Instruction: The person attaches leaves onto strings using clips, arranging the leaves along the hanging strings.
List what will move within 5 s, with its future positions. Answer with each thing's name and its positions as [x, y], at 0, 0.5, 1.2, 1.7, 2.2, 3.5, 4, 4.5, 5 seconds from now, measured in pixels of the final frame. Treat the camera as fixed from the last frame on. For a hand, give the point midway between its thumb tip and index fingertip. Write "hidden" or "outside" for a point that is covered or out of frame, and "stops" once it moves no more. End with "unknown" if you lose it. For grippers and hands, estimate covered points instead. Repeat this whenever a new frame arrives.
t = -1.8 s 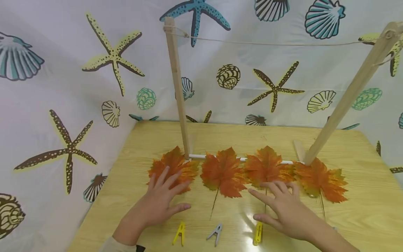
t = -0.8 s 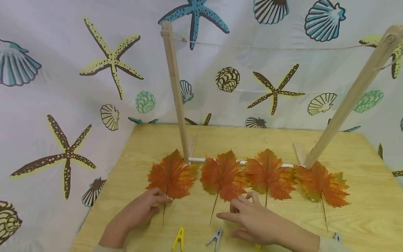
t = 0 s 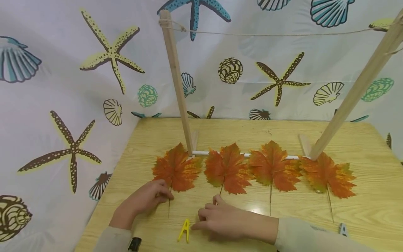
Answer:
orange maple leaf: [176, 169] [176, 169] [176, 169] [176, 169] [177, 169] [180, 172] [168, 168] [175, 197] [182, 187]
yellow clothespin: [184, 230] [184, 230] [184, 230] [181, 238] hidden [213, 214] [217, 206] [215, 201] [217, 187]
left hand: [164, 192] [167, 192] [167, 194] [169, 193] [169, 193] [181, 183] [187, 174] [186, 162] [186, 152]
right hand: [189, 224] [173, 223] [170, 226] [170, 226] [173, 227] [196, 203] [199, 197] [201, 191] [202, 176]

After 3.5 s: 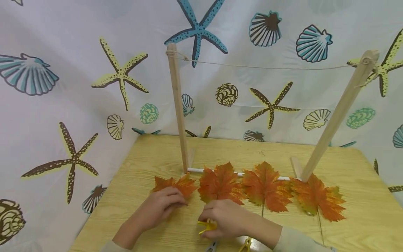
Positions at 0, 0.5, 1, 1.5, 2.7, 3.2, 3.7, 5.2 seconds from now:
orange maple leaf: [176, 185] [164, 180] [170, 209] [177, 199] [192, 170] [192, 159] [194, 148] [196, 124]
yellow clothespin: [207, 226] [210, 218] [208, 210] [210, 196] [215, 132] [212, 109] [207, 95] [199, 47]
left hand: [177, 197] [182, 188] [182, 175] [182, 166] [192, 139] [190, 127] [189, 116] [190, 91]
right hand: [190, 219] [193, 212] [195, 204] [197, 190] [203, 130] [198, 110] [194, 95] [189, 48]

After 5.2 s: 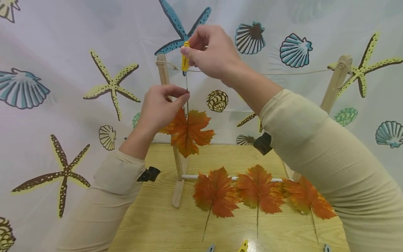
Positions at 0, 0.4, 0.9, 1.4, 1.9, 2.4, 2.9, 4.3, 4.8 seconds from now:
yellow clothespin: [186, 57] [184, 61] [186, 66] [187, 69] [187, 73] [186, 79] stops
left hand: [180, 98] [179, 93] [178, 91] [179, 94] [180, 97] [180, 100] [178, 103] [181, 128] [187, 137]
right hand: [178, 58] [174, 64] [176, 68] [176, 71] [175, 74] [177, 79] [182, 83] [190, 118] [192, 133]

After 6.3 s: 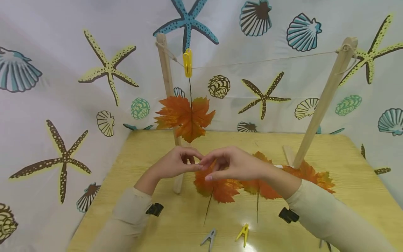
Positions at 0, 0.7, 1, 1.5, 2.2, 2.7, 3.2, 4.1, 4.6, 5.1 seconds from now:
orange maple leaf: [217, 185] [217, 185] [217, 185] [217, 185] [217, 185] [217, 185] [219, 176] [211, 174] [211, 175] [207, 174]
left hand: [194, 162] [198, 181] [198, 184] [202, 189] [201, 192] [201, 190] [201, 193] [203, 197] [205, 194] [207, 187]
right hand: [194, 168] [192, 195] [192, 202] [194, 218] [197, 228] [197, 230] [195, 233] [194, 228] [193, 228] [194, 223]

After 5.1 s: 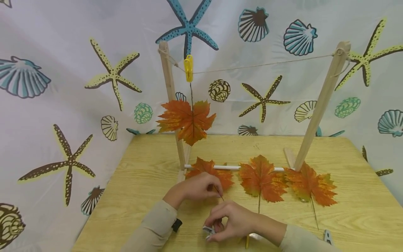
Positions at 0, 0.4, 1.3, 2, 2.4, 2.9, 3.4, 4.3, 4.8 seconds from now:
orange maple leaf: [208, 173] [209, 170] [206, 172] [212, 175] [221, 171] [220, 176] [221, 166] [222, 147] [217, 141]
gray clothespin: [209, 231] [210, 223] [212, 204] [214, 195] [216, 188] [229, 173] [232, 158] [230, 120] [227, 99]
left hand: [209, 189] [209, 181] [207, 168] [207, 156] [208, 151] [210, 144] [212, 135] [214, 119] [209, 111]
right hand: [196, 224] [198, 217] [200, 198] [201, 190] [204, 183] [214, 168] [217, 152] [217, 118] [214, 99]

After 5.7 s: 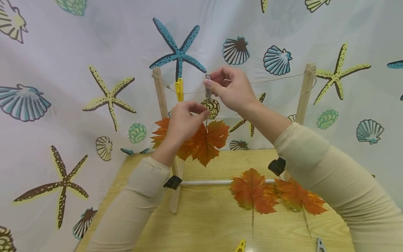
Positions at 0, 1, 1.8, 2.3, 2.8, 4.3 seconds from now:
left hand: [198, 113] [198, 106] [197, 111] [196, 114] [197, 117] [210, 140]
right hand: [196, 86] [195, 86] [196, 92] [203, 89] [209, 95] [212, 127]

